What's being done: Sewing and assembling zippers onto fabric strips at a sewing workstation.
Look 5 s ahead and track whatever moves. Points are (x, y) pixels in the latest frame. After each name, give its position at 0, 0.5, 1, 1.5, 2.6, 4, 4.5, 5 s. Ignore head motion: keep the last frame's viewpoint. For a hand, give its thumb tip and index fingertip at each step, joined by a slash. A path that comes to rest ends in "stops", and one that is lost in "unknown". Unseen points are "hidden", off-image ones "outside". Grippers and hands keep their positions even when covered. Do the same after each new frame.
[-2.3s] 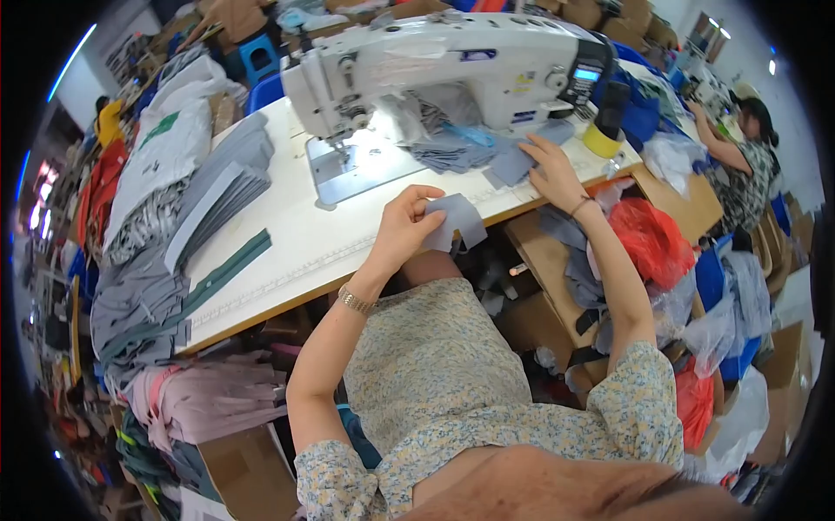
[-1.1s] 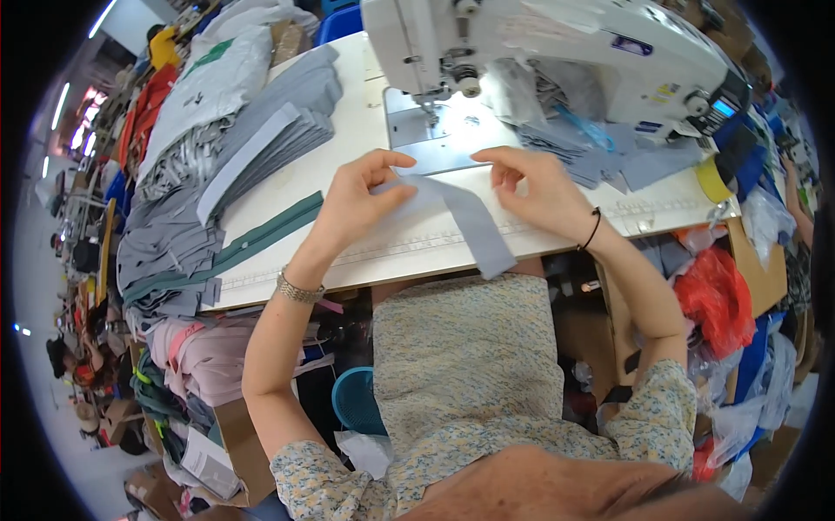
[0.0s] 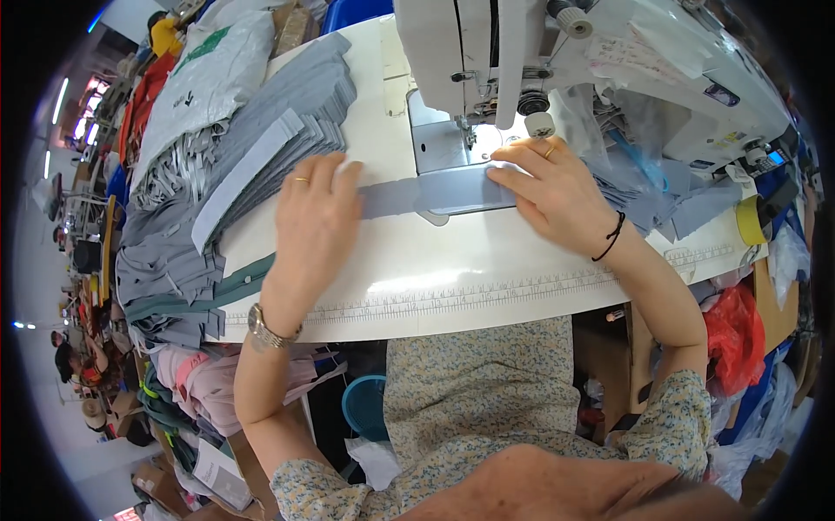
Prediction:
grey fabric strip: (424, 194) (369, 190) (403, 184) (404, 184) (363, 187) (389, 176) (317, 187) (314, 188)
green zipper: (209, 297) (209, 297) (209, 297) (209, 297) (209, 297) (269, 263) (300, 204) (291, 209)
small grey fabric tab: hidden hidden hidden (581, 175) (474, 165) (463, 164) hidden hidden
left hand: (349, 194)/(351, 166) (444, 216)/(455, 179) (532, 212)/(549, 193) (551, 190)/(558, 184) (443, 191)/(464, 167) (428, 205)/(432, 189) (463, 164)/(441, 162) (464, 162)/(442, 161)
right hand: (520, 189)/(497, 172) (492, 241)/(481, 228) (615, 194)/(614, 172) (604, 194)/(605, 174) (489, 213)/(479, 185) (507, 188)/(493, 174) (507, 208)/(491, 186) (508, 190)/(491, 175)

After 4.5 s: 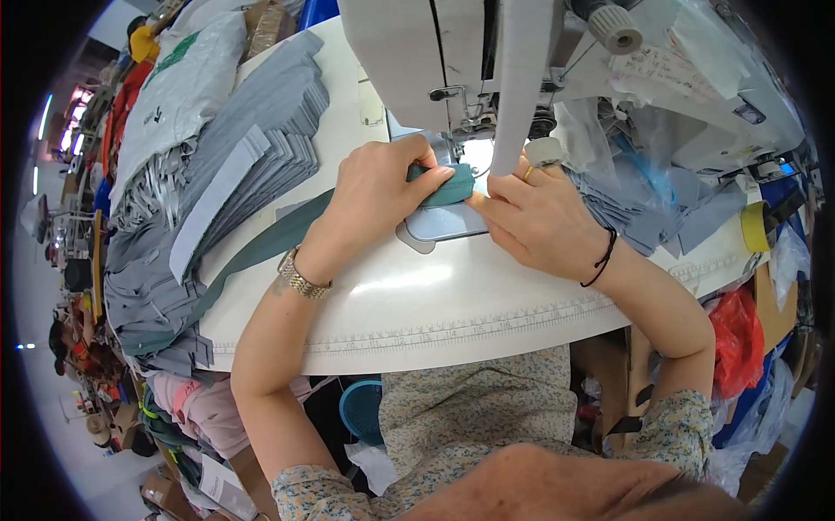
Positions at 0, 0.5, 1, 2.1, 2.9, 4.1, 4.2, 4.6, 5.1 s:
light grey fabric strip: hidden hidden (202, 218) (332, 203) (334, 204) (338, 183) (340, 177) (332, 166) (356, 158)
green zipper: (267, 244) (261, 247) (211, 282) (238, 245) (247, 240) (254, 237) (254, 237) (247, 236) (214, 278)
left hand: (448, 174)/(424, 171) (450, 171)/(426, 170) (307, 154)/(298, 142) (435, 206)/(447, 184) (442, 202)/(454, 188) (444, 201)/(452, 173) (447, 196)/(450, 171) (445, 174)/(445, 142) (345, 241)/(339, 231)
right hand: (498, 221)/(480, 198) (499, 201)/(479, 186) (510, 200)/(485, 178) (502, 208)/(480, 191) (506, 205)/(493, 190) (503, 189)/(477, 167) (500, 187)/(477, 162) (503, 179)/(475, 151) (510, 175)/(487, 157)

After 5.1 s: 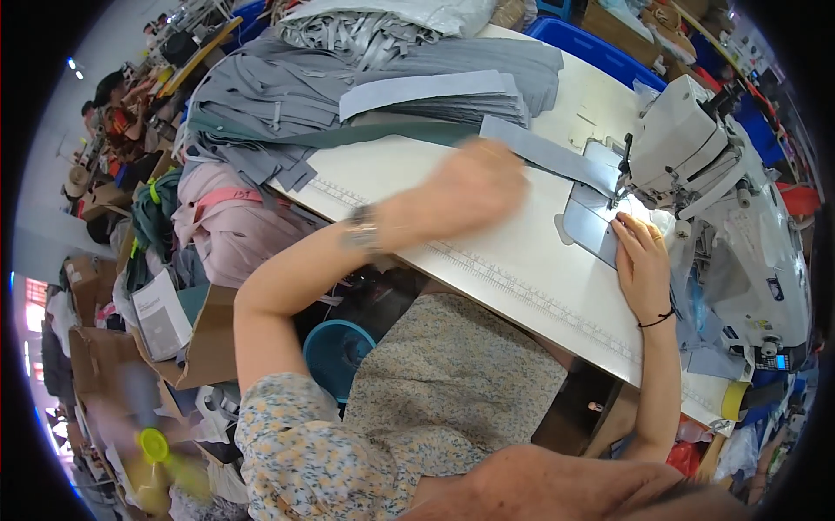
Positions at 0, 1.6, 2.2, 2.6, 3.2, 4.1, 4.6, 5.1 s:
grey fabric strip: hidden (578, 225) (585, 193) (590, 212) (599, 245) hidden hidden hidden
green zipper: (378, 130) (474, 261) (409, 141) (355, 167) (420, 131) (384, 136) (351, 153) (398, 133)
left hand: (505, 195)/(510, 185) (560, 228)/(558, 216) (505, 199)/(527, 178) (563, 223)/(564, 216) (575, 220)/(588, 211) (578, 233)/(592, 216) (586, 246)/(596, 221) (551, 210)/(564, 202)
right hand: (622, 243)/(617, 222) (586, 295)/(575, 250) (590, 266)/(588, 249) (597, 273)/(597, 247) (589, 272)/(596, 241) (601, 271)/(608, 238) (611, 259)/(611, 235) (605, 259)/(605, 234)

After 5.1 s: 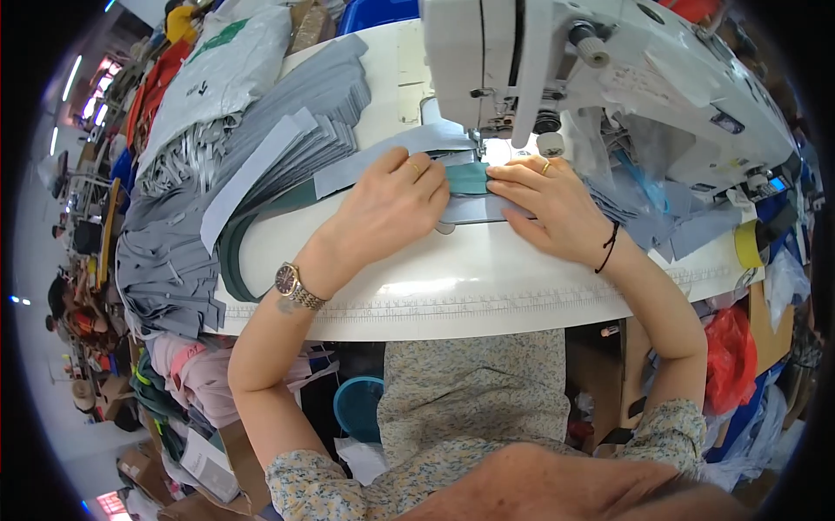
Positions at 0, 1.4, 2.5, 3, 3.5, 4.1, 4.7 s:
thin grey ribbon: hidden hidden (401, 194) (484, 299) (477, 211) (478, 215) (489, 214)
left hand: (424, 203)/(432, 185) (197, 157)/(195, 162) (426, 327)/(438, 311) (472, 234)/(486, 228) (453, 224)/(452, 216) (457, 205)/(461, 197) (469, 209)/(469, 200)
right hand: (512, 210)/(497, 185) (519, 209)/(504, 186) (513, 204)/(499, 188) (504, 203)/(488, 186) (487, 206)/(479, 192) (498, 214)/(491, 192) (498, 210)/(490, 193)

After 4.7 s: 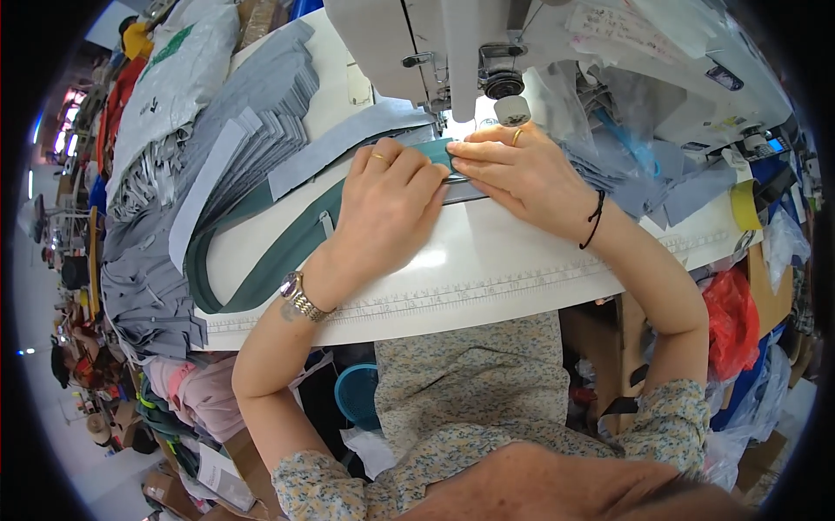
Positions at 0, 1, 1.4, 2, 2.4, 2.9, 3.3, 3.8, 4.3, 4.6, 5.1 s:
light grey fabric strip: (342, 138) (342, 138) (342, 138) (339, 138) (394, 140) (396, 116) (398, 115) (391, 122) (383, 107) (383, 107) (363, 91)
thin grey ribbon: (462, 190) (462, 185) (455, 184) (370, 198) (427, 172) hidden hidden hidden hidden hidden hidden
left hand: (439, 187)/(437, 178) (421, 177)/(427, 159) (418, 176)/(429, 154) (283, 190)/(278, 176) (378, 201)/(389, 189) (432, 177)/(439, 152) (430, 175)/(440, 150) (416, 173)/(438, 154) (415, 154)/(434, 138) (412, 167)/(427, 138) (408, 138)/(419, 117)
right hand: (471, 184)/(461, 167) (477, 187)/(464, 169) (475, 183)/(457, 158) (461, 179)/(448, 157) (470, 185)/(451, 165) (483, 188)/(470, 168) (483, 186)/(470, 168) (474, 197)/(464, 167) (477, 199)/(461, 149) (480, 201)/(459, 162) (482, 198)/(461, 159)

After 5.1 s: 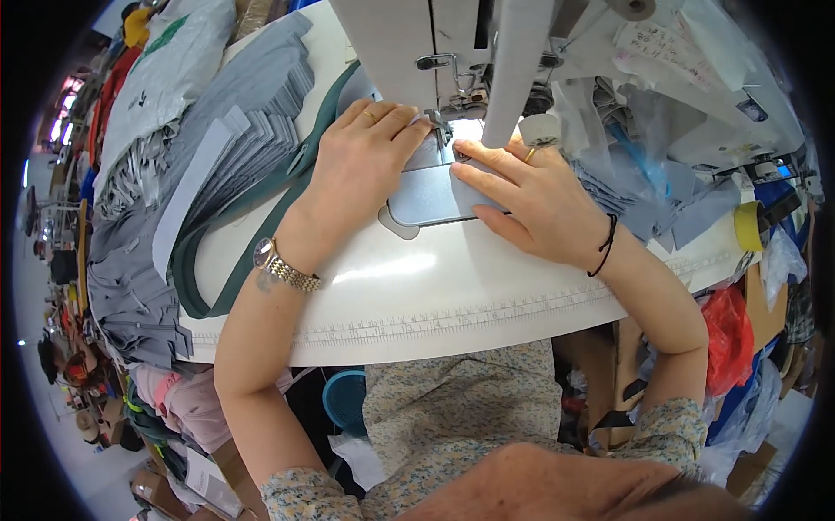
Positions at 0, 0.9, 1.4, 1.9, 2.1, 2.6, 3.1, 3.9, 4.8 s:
grey fabric strip: hidden (382, 316) (409, 251) (416, 250) (421, 249) (420, 225) (403, 208) (424, 150) hidden
light grey fabric strip: (359, 91) (408, 375) (479, 240) (482, 217) (484, 215) (478, 203) (424, 188) (424, 174) (440, 151)
green zipper: (187, 280) (161, 333) (176, 311) (179, 299) (179, 301) (182, 298) (179, 318) (184, 307) (185, 289)
thin grey ribbon: hidden (329, 372) (448, 311) (464, 322) (467, 324) (465, 314) (454, 312) (417, 205) hidden
left hand: (405, 144)/(418, 122) (396, 253)/(390, 189) (419, 170)/(421, 149) (415, 185)/(432, 165) (417, 184)/(432, 159) (414, 156)/(427, 138) (405, 158)/(408, 130) (395, 176)/(399, 157) (414, 178)/(428, 159)
right hand: (481, 211)/(462, 169) (443, 245)/(423, 259) (461, 197)/(450, 180) (494, 171)/(462, 157) (494, 167)/(466, 153) (488, 148)/(465, 131) (457, 229)/(423, 217) (458, 204)/(455, 188) (489, 169)/(482, 166)

